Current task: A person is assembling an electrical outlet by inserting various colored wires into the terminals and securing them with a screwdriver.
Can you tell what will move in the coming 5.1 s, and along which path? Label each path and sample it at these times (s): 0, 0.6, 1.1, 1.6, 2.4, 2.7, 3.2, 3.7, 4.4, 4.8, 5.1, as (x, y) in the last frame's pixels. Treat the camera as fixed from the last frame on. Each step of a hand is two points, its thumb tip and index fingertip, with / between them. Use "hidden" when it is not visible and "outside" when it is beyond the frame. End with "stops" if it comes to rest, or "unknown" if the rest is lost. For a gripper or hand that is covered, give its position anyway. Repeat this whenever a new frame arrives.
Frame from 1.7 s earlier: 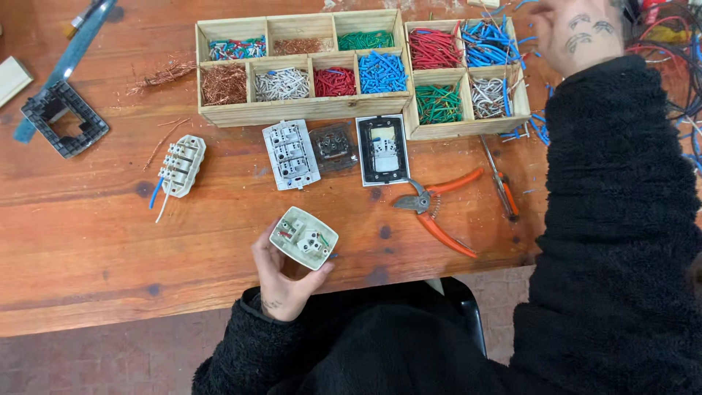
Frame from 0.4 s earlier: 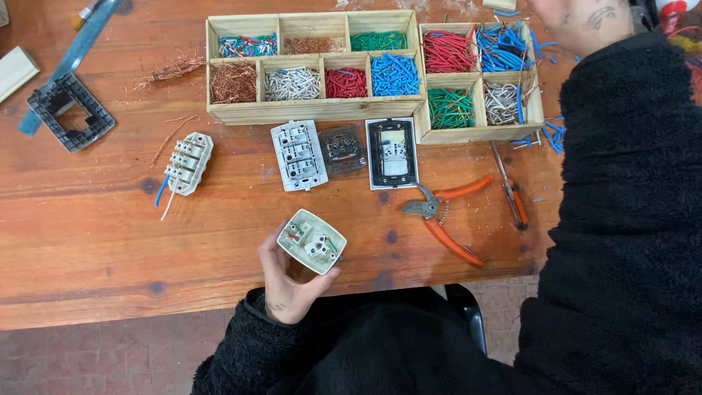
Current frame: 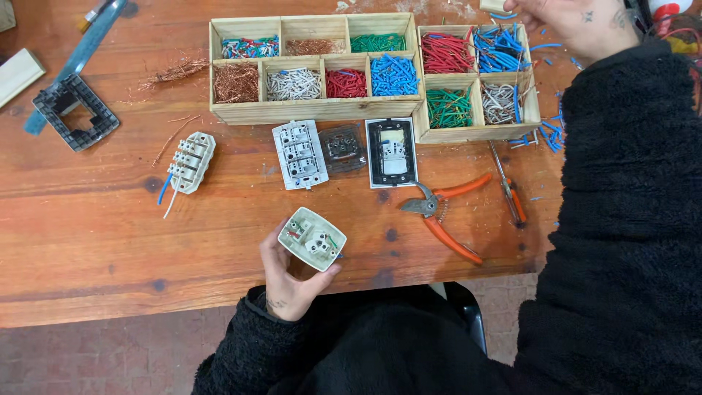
short blue wire: hidden hidden hidden hidden hidden hidden hidden hidden (422, 211) (364, 262) (347, 268)
right hand: outside/(514, 9) (494, 63)/(499, 39) (511, 26)/(524, 27) (495, 65)/(503, 54) (513, 23)/(510, 32) (506, 36)/(510, 33) (492, 49)/(493, 44) (506, 40)/(509, 38) (419, 225)/(413, 208) (365, 262)/(359, 253) (341, 268)/(345, 261)

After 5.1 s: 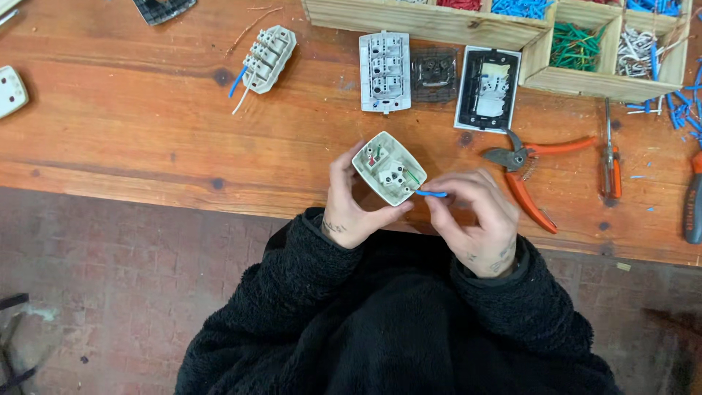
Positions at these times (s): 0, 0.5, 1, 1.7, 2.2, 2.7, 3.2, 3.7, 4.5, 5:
short blue wire: (430, 194) (416, 195) (412, 191) (411, 191) (406, 189) (414, 188) (413, 188) (410, 188) (410, 188) (405, 189)
right hand: (423, 194)/(430, 186) (414, 197)/(414, 191) (417, 197)/(412, 196) (428, 207)/(413, 201) (415, 209)/(410, 193) (422, 190)/(425, 189) (417, 192)/(421, 188) (426, 194)/(415, 194) (419, 192)/(416, 189) (417, 200)/(410, 193)

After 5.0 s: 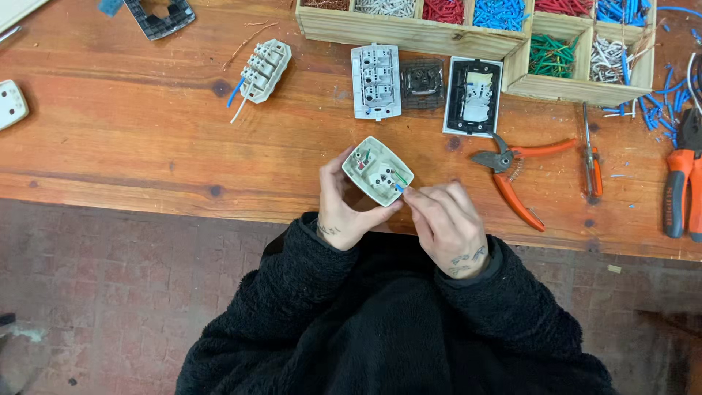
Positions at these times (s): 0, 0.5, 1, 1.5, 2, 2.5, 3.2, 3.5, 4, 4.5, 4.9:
short blue wire: (399, 189) (399, 192) (410, 196) (405, 188) (401, 189) (405, 190) (407, 195) (413, 196) (414, 198) (413, 201) (408, 201)
right hand: (412, 199)/(404, 192) (416, 201)/(403, 196) (421, 207)/(419, 190) (411, 194)/(411, 186) (413, 198)/(405, 190) (409, 193)/(414, 194) (407, 202)/(411, 194) (408, 195)/(410, 188) (410, 201)/(412, 191) (409, 198)/(411, 197) (406, 199)/(408, 198)

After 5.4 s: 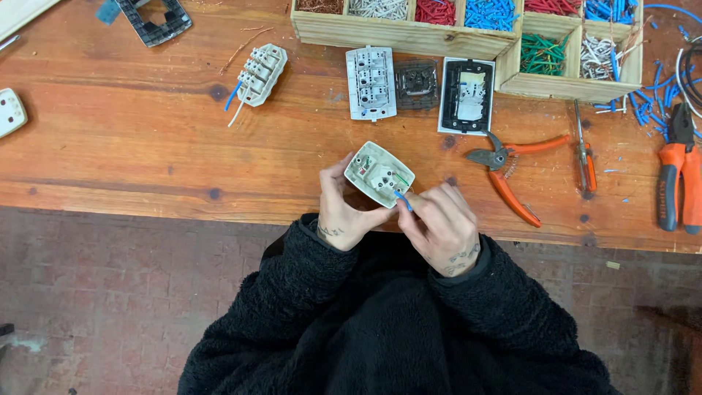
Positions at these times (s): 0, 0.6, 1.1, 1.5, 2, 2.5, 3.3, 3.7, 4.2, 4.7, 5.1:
white outlet box: (380, 174) (378, 175) (381, 176) (381, 177) (378, 172) (379, 174) (377, 175) (363, 166) (369, 168) stops
short blue wire: (404, 200) (408, 199) (409, 197) (410, 192) (401, 189) (405, 195) (403, 199) (389, 189) stops
orange-handled screwdriver: (584, 151) (584, 151) (584, 151) (584, 151) (584, 151) (584, 151) (584, 151) (584, 151) (603, 164) (518, 194) (414, 179)
left hand: (404, 210)/(350, 161) (406, 211)/(351, 156) (405, 213)/(355, 160) (403, 218)/(356, 164) (400, 209)/(351, 163) (404, 209)/(354, 162) (396, 209)/(353, 155) (386, 195)/(342, 142) (392, 198)/(352, 142) stops
right hand: (398, 198)/(402, 196) (405, 199)/(407, 196) (404, 195)/(406, 194) (408, 188)/(414, 195) (401, 191)/(399, 187) (402, 197)/(402, 188) (550, 182)/(554, 173) (609, 174)/(622, 166) (621, 183)/(630, 172) (567, 211)/(584, 176) (443, 190)/(442, 156)

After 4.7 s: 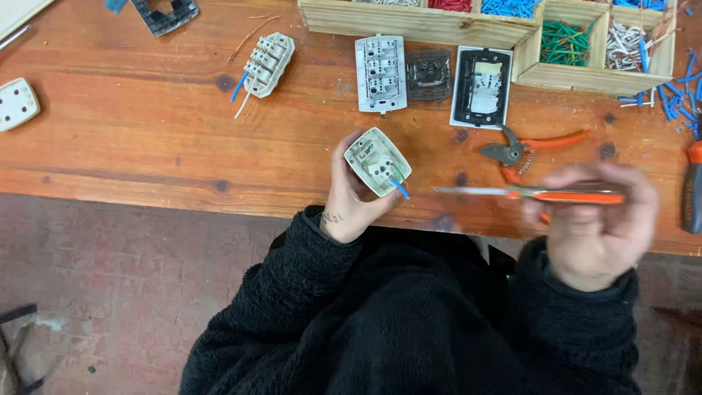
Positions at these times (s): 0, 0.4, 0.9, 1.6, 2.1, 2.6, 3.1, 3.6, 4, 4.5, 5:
orange-handled screwdriver: (530, 194) (418, 177) (400, 166) (393, 157) (385, 155) (382, 160) (383, 158) (399, 149) (395, 156) (387, 160) (411, 155)
right hand: (583, 213)/(604, 176) (449, 188)/(450, 152) (391, 176)/(397, 139) (392, 159)/(389, 127) (406, 159)/(374, 119) (386, 150)/(366, 131) (385, 153)/(392, 136) (386, 156)/(386, 116) (383, 166)/(390, 141) (406, 160)/(375, 141) (365, 168)/(445, 164)

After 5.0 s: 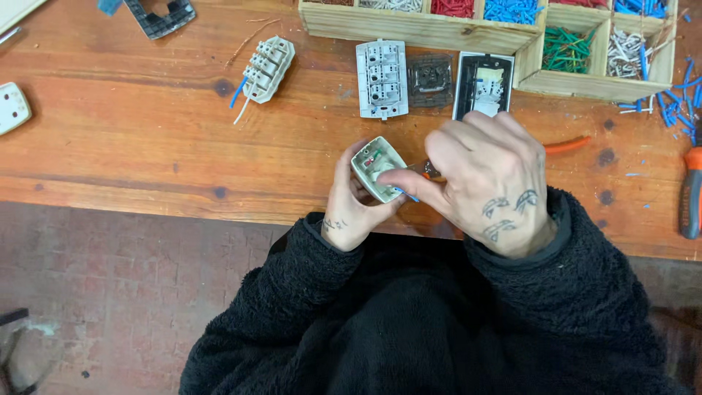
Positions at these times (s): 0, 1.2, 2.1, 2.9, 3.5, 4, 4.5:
orange-handled screwdriver: (423, 169) (432, 164) (422, 171) (416, 168) (606, 187) (636, 147) hidden
right hand: (374, 179)/(455, 176) (411, 168)/(405, 126) (375, 195)/(449, 164) (380, 179)/(440, 163) (663, 206)/(661, 195) (640, 161)/(634, 143) outside

